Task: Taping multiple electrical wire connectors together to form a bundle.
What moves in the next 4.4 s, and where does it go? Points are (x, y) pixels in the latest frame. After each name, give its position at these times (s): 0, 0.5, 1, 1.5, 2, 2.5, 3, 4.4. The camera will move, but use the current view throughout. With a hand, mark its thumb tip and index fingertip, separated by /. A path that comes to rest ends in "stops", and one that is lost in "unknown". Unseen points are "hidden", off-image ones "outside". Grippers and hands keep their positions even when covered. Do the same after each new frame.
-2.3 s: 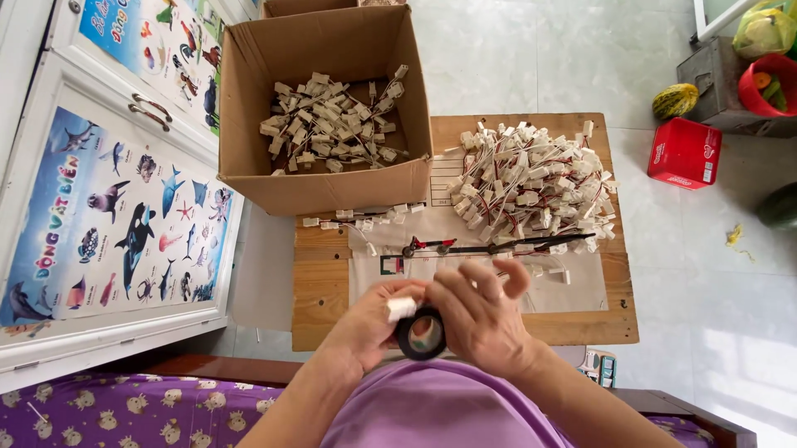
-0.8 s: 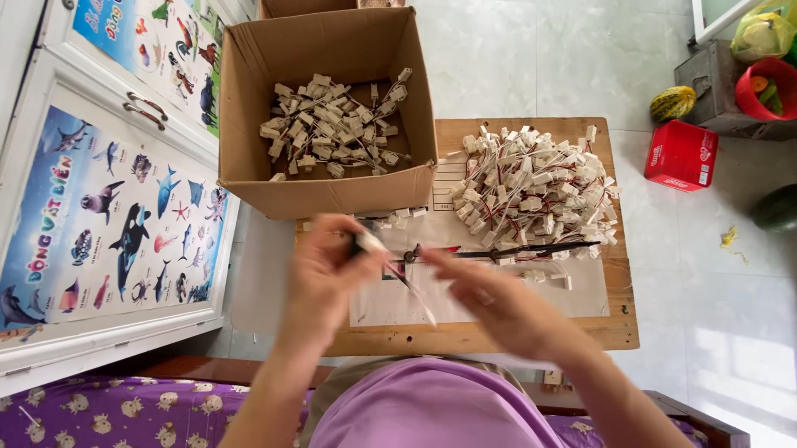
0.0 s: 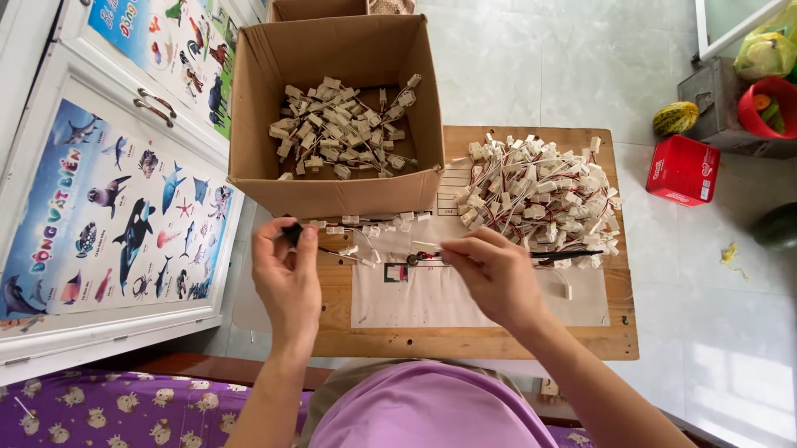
black electrical tape roll: (293, 234) (391, 257) (441, 277) (442, 277) (447, 273) (443, 284) (455, 252) (437, 256)
short wire with white connectors: (436, 259) (430, 252) (445, 251) (447, 252) (452, 251) (451, 257) (456, 272) (434, 266)
left hand: (309, 231)/(295, 223) (396, 268)/(394, 240) (441, 267)/(381, 218) (440, 258)/(386, 213) (448, 244)/(394, 206) (439, 241)/(434, 226) (443, 271)/(427, 209) (432, 281)/(417, 247)
right hand: (448, 257)/(445, 249) (436, 252)/(428, 246) (455, 256)/(444, 247) (459, 262)/(452, 254) (461, 259)/(457, 252) (460, 272)/(458, 263) (465, 285)/(461, 278) (455, 277)/(455, 270)

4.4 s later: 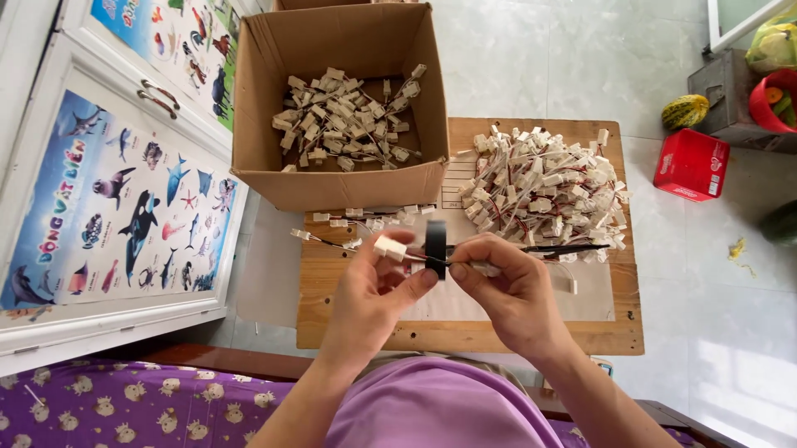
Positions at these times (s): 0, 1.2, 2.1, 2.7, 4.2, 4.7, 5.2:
black electrical tape roll: (436, 250) (401, 249) (290, 226) (316, 224) (439, 272) (447, 269) (448, 245)
short wire with white connectors: (433, 260) (433, 285) (350, 225) stops
short wire with white connectors: hidden hidden hidden (470, 214) (447, 249) (451, 249) (443, 253)
left hand: (431, 275)/(416, 241) (429, 260)/(410, 235) (313, 220)/(289, 216) (335, 226)/(322, 211) (441, 262)/(387, 213) (444, 241)/(400, 203) (391, 251)/(409, 266)
right hand: (455, 271)/(455, 264) (437, 300)/(437, 296) (485, 178)/(472, 178) (472, 215)/(461, 212) (458, 258)/(453, 245) (456, 256)/(456, 253) (467, 260)/(467, 258)

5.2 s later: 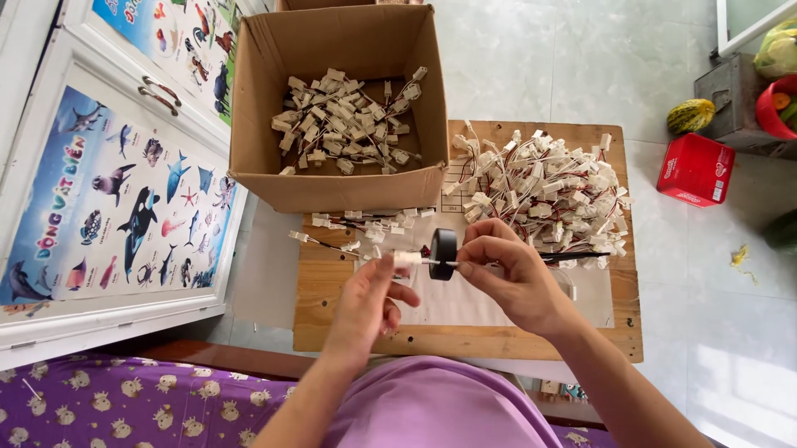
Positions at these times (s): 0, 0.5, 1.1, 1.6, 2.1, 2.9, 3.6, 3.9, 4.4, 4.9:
black electrical tape roll: (443, 254) (435, 294) (465, 322) (440, 301) (423, 323) (381, 268) (336, 254) (281, 252) (266, 242) (361, 258)
short wire with white connectors: (438, 261) (438, 320) (432, 317) (441, 303) (431, 305) (423, 300) (391, 277) (344, 233) stops
short wire with white connectors: hidden hidden hidden hidden hidden hidden hidden hidden (507, 167) (422, 253)
left hand: (386, 258)/(404, 273) (428, 297)/(431, 280) (435, 343)/(446, 297) (426, 321)/(389, 262) (416, 322)/(419, 263) (397, 285)/(390, 249) (365, 266)/(345, 237) (297, 239)/(274, 233) (280, 233)/(266, 222) (386, 264)/(372, 241)
right hand: (462, 270)/(463, 268) (448, 328)/(446, 324) (450, 332)/(442, 319) (457, 320)/(459, 320) (434, 318)/(427, 296) (438, 300)/(430, 279) (408, 288)/(390, 274) (452, 188)/(439, 181) (511, 151)/(504, 153) (419, 262)/(417, 256)

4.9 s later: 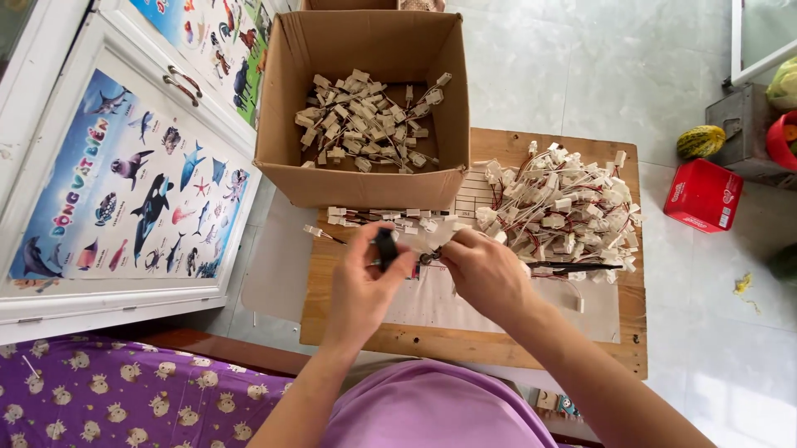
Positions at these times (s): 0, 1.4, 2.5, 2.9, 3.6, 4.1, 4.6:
black electrical tape roll: (386, 249) (410, 248) (444, 299) (462, 281) (460, 284) (460, 276) (446, 317)
short wire with white connectors: (446, 249) (452, 260) (464, 259) (467, 261) (468, 262) (469, 261) (466, 283)
short wire with white connectors: hidden hidden (495, 317) hidden hidden (472, 327) hidden
left hand: (412, 256)/(398, 232) (430, 258)/(421, 230) (451, 306)/(416, 238) (467, 279)/(410, 220) (463, 261)/(420, 213) (457, 276)/(424, 222) (456, 273)/(462, 246)
right hand: (442, 258)/(441, 251) (451, 268)/(455, 260) (478, 265)/(477, 255) (479, 269)/(477, 261) (477, 278)/(477, 272) (478, 267)/(471, 269) (468, 315)/(457, 308)

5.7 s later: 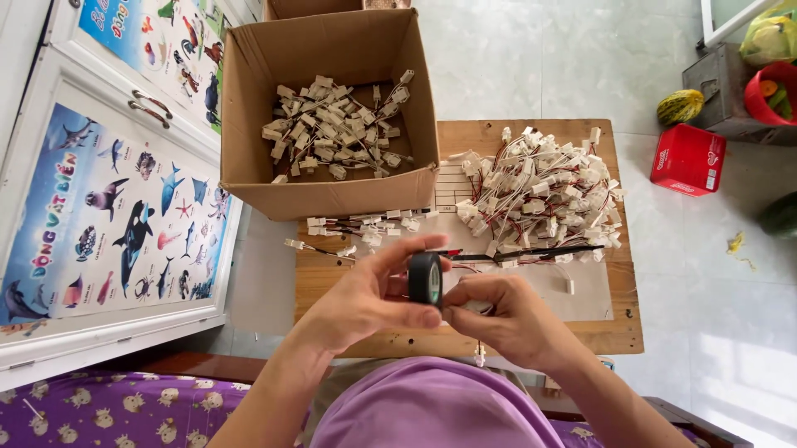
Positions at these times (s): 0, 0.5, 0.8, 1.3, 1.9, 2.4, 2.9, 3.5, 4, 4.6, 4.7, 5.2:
black electrical tape roll: (425, 281) (430, 267) (430, 301) (449, 264) (438, 272) (419, 296) (426, 342) (398, 258) (400, 255) (395, 255) (396, 255) (385, 259)
short wire with white connectors: (443, 305) (441, 298) (446, 268) (430, 283) (433, 271) (432, 286) (431, 312) (438, 273) (443, 264) (429, 277) (425, 282) (426, 284)
short wire with white connectors: (481, 342) (478, 325) (477, 315) (466, 332) (483, 320) hidden hidden (451, 319) (441, 311) (427, 300) (431, 322) (439, 352)
short wire with white connectors: hidden hidden hidden hidden hidden hidden hidden hidden hidden (462, 292) (455, 311) (470, 316)
left hand: (430, 318)/(443, 241) (444, 276)/(435, 242) (452, 339)/(430, 263) (411, 277)/(428, 265) (418, 288)/(401, 227) (429, 304)/(427, 247) (436, 297)/(449, 306) (426, 272)/(408, 237) (437, 255)/(416, 235) (416, 255)/(401, 232) (410, 252)/(398, 229) (399, 249)/(382, 232)
right hand: (452, 312)/(447, 317) (449, 309)/(453, 313) (456, 275)/(447, 276) (456, 303)/(448, 301) (457, 285)/(454, 285) (436, 293)/(432, 268) (447, 299)/(438, 289) (439, 284)/(437, 274) (440, 274)/(445, 272) (488, 259)/(455, 262) (486, 268)/(439, 270) (462, 313)/(441, 300)

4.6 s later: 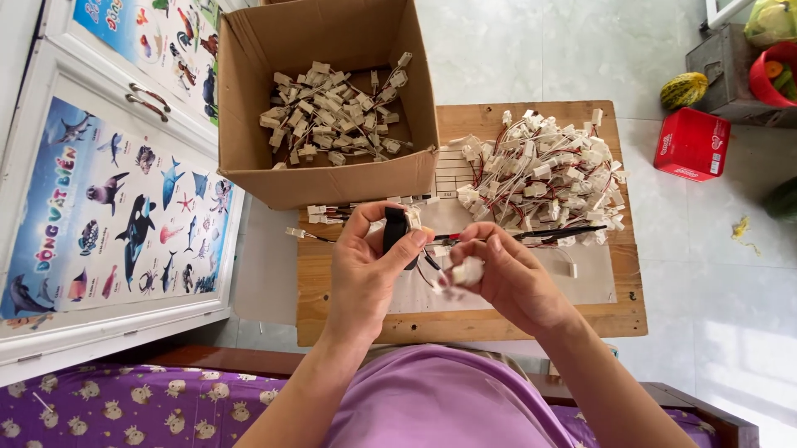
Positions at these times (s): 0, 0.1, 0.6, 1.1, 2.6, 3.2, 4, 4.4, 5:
black electrical tape roll: (397, 236) (398, 236) (387, 241) (365, 237) (286, 251) (410, 269) (442, 265) (437, 267) (439, 271)
short wire with white connectors: (431, 259) (428, 264) (428, 267) (417, 256) (341, 225) stops
short wire with white connectors: (430, 281) (434, 302) (441, 334) hidden hidden hidden hidden hidden hidden
short wire with white connectors: (464, 274) (458, 292) (472, 299) (463, 270) (453, 278) (434, 238) (444, 237) (438, 239) (437, 240)
left hand: (418, 235)/(403, 213) (412, 233)/(400, 211) (401, 231)/(384, 214) (379, 227)/(360, 214) (285, 237)/(278, 231) (413, 274)/(358, 213) (442, 254)/(384, 235) (436, 244)/(396, 218) (433, 242)/(412, 225)
right hand: (490, 240)/(457, 244) (488, 248)/(441, 252) (465, 295)/(443, 283) (480, 286)/(471, 275) (443, 280)/(440, 273) (451, 238)/(442, 233) (458, 245)/(454, 236) (450, 249)/(445, 239) (447, 244)/(446, 238)

